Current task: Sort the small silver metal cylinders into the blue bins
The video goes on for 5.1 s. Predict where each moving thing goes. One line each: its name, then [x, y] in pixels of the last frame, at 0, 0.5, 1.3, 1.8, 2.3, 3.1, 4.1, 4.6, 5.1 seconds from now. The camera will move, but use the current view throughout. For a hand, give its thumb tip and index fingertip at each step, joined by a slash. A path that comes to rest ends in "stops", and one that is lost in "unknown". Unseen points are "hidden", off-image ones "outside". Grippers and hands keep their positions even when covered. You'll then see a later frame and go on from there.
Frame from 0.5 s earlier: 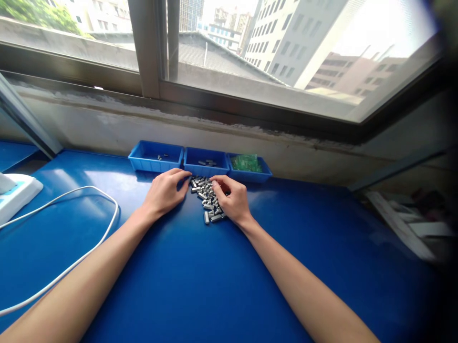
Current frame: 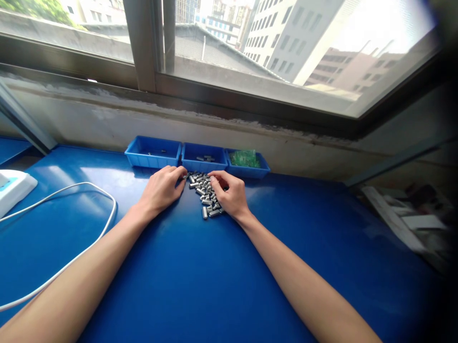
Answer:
small silver metal cylinder: [185, 176] [187, 173] [208, 160] hidden hidden hidden hidden hidden hidden
small silver metal cylinder: hidden hidden hidden hidden hidden [189, 174] [196, 169] [206, 164] hidden
left hand: [185, 181]/[188, 177] [191, 175]/[189, 172] [194, 177]/[196, 176] [189, 185]/[193, 180] [189, 186]/[195, 180] [191, 175]/[187, 176] [197, 173]/[191, 171] [193, 188]/[195, 186] [192, 185]/[192, 183]
right hand: [212, 178]/[208, 178] [212, 178]/[208, 178] [209, 161]/[210, 160] [215, 173]/[212, 171] [228, 170]/[221, 174] [222, 173]/[214, 178] [199, 171]/[200, 167] [210, 163]/[208, 161] [210, 165]/[207, 164]

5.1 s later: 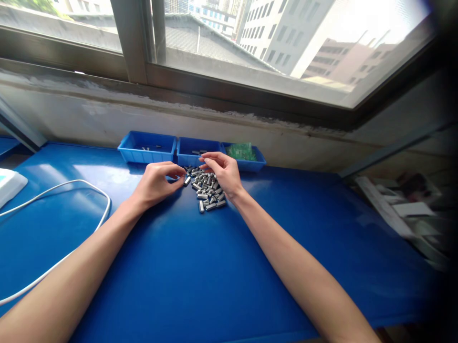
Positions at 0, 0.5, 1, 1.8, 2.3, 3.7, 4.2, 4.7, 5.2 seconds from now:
small silver metal cylinder: [188, 180] [186, 179] [177, 165] [191, 168] [209, 163] hidden hidden hidden hidden
small silver metal cylinder: hidden hidden hidden hidden hidden [189, 173] [185, 165] [159, 142] hidden
left hand: [187, 179]/[188, 178] [187, 181]/[186, 182] [180, 160]/[180, 152] [192, 167]/[187, 162] [191, 181]/[196, 175] [190, 175]/[192, 172] [188, 167]/[185, 163] [164, 146]/[161, 140] [181, 171]/[187, 164]
right hand: [205, 158]/[202, 158] [203, 160]/[201, 159] [202, 161]/[199, 160] [194, 168]/[193, 165] [211, 162]/[207, 160] [232, 163]/[226, 169] [224, 165]/[220, 174] [220, 165]/[216, 174] [220, 166]/[216, 174]

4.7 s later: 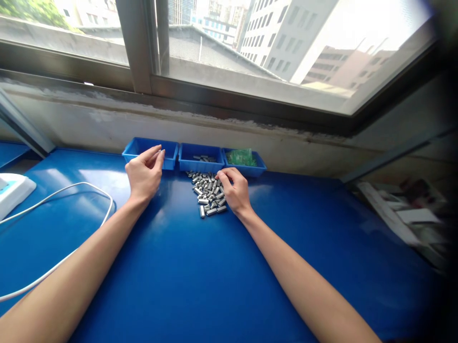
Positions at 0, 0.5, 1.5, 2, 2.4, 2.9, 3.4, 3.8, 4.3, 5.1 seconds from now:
small silver metal cylinder: hidden hidden hidden [186, 176] [187, 177] [186, 166] [152, 146] hidden hidden hidden
small silver metal cylinder: hidden hidden hidden hidden hidden hidden hidden hidden [189, 176] [182, 167]
left hand: [167, 153]/[164, 147] [182, 176]/[189, 170] [186, 180]/[189, 176] [185, 178]/[185, 179] [186, 179]/[188, 176] [189, 168]/[187, 166] [156, 146]/[155, 147] [187, 181]/[197, 172] [183, 178]/[192, 173] [185, 167]/[181, 169]

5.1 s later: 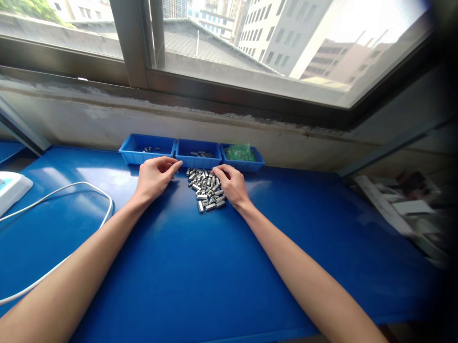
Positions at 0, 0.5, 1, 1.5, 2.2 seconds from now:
small silver metal cylinder: [180, 163] [159, 147] hidden hidden hidden
left hand: [183, 163]/[180, 165] [161, 147]/[158, 146] [169, 157]/[173, 151] [190, 183]/[198, 176] [187, 179]/[194, 168]

